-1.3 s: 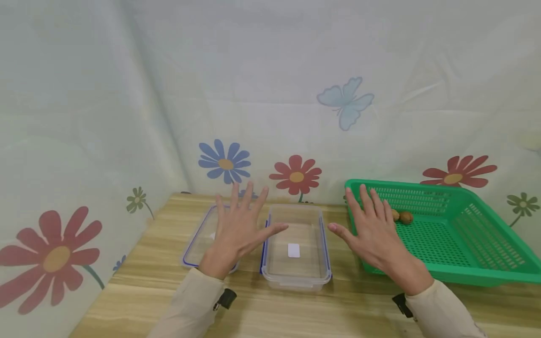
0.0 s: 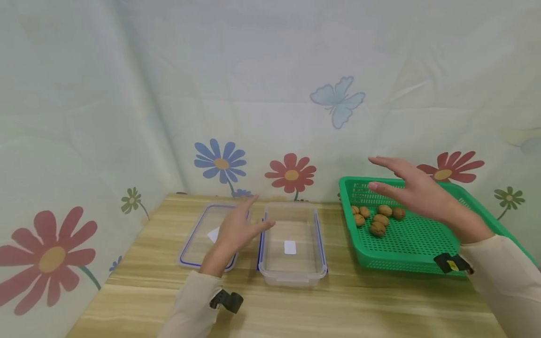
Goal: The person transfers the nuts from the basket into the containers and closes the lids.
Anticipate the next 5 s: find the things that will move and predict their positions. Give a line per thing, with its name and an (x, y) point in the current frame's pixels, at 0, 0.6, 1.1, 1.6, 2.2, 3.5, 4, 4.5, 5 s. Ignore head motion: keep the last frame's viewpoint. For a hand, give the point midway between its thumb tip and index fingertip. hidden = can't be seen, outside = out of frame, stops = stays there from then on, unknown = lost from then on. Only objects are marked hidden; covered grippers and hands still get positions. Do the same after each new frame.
brown walnut: (399, 213) (399, 213) (399, 213) (399, 213) (399, 213) (398, 202) (394, 189) (384, 182) (367, 183)
left hand: (261, 206) (260, 214) stops
right hand: (363, 172) (379, 168) (383, 177) (389, 190) (390, 203) (390, 199) (387, 186) (377, 180) (363, 180)

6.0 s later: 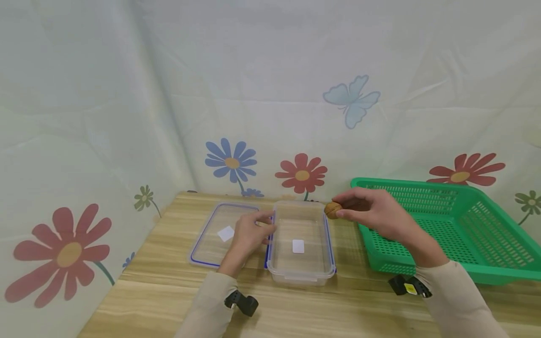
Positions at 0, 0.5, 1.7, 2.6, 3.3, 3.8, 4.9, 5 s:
brown walnut: (332, 210) (310, 226) (285, 253) (280, 262) stops
right hand: (328, 207) (306, 222) (280, 248) (274, 258) (274, 261) (281, 248) (325, 208) (330, 204)

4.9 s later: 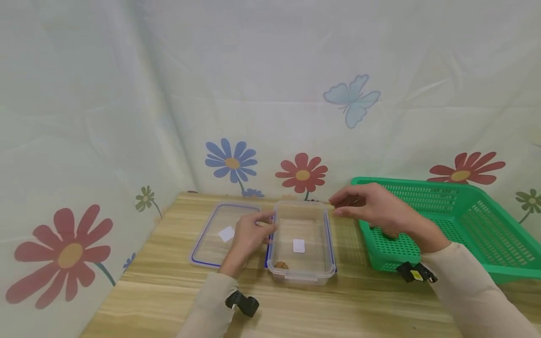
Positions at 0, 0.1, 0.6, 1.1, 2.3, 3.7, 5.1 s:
brown walnut: (391, 233) (391, 233) (391, 233) (391, 233) (391, 233) (387, 224) (370, 192)
right hand: (327, 208) (332, 204) (354, 189) (368, 184) (377, 210) (377, 218) (365, 188)

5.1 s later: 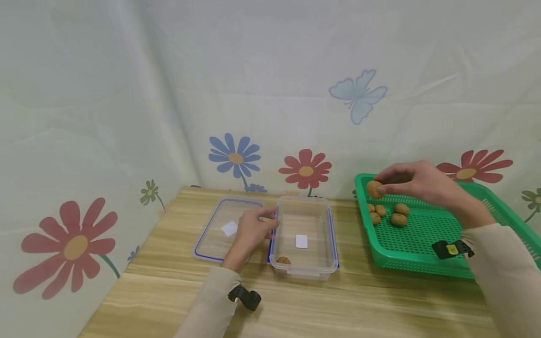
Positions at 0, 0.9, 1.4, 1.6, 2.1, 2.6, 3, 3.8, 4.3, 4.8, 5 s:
brown walnut: (375, 190) (346, 208) (331, 220) (325, 225) (307, 244) (301, 253) (298, 257) stops
right hand: (369, 186) (340, 205) (327, 216) (320, 221) (301, 238) (294, 248) (291, 253) stops

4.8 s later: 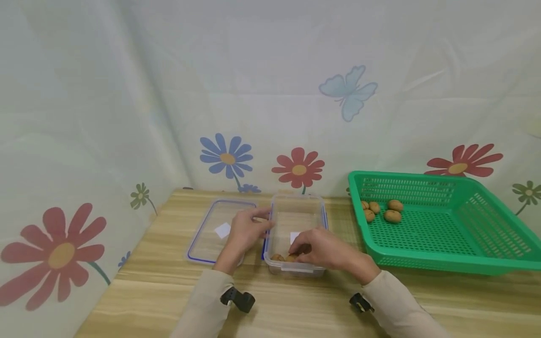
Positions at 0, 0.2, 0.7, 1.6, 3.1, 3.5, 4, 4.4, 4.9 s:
brown walnut: (392, 216) (392, 216) (392, 216) (392, 216) (392, 216) (392, 219) (390, 211) (381, 197) (368, 188)
right hand: (287, 257) (287, 256) (288, 252) (359, 177) (382, 209) (382, 213) (381, 206) (374, 193) (361, 186)

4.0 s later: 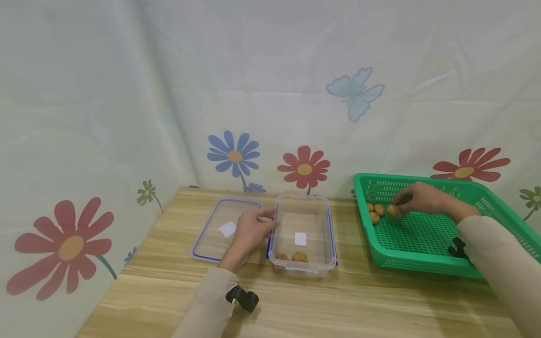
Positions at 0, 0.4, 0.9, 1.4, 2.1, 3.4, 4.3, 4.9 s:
brown walnut: (395, 211) (387, 196) (374, 186) (359, 187) (328, 203) (294, 232) (286, 246) (286, 246)
right hand: (386, 207) (379, 194) (367, 185) (354, 186) (324, 202) (288, 231) (280, 241) (279, 243)

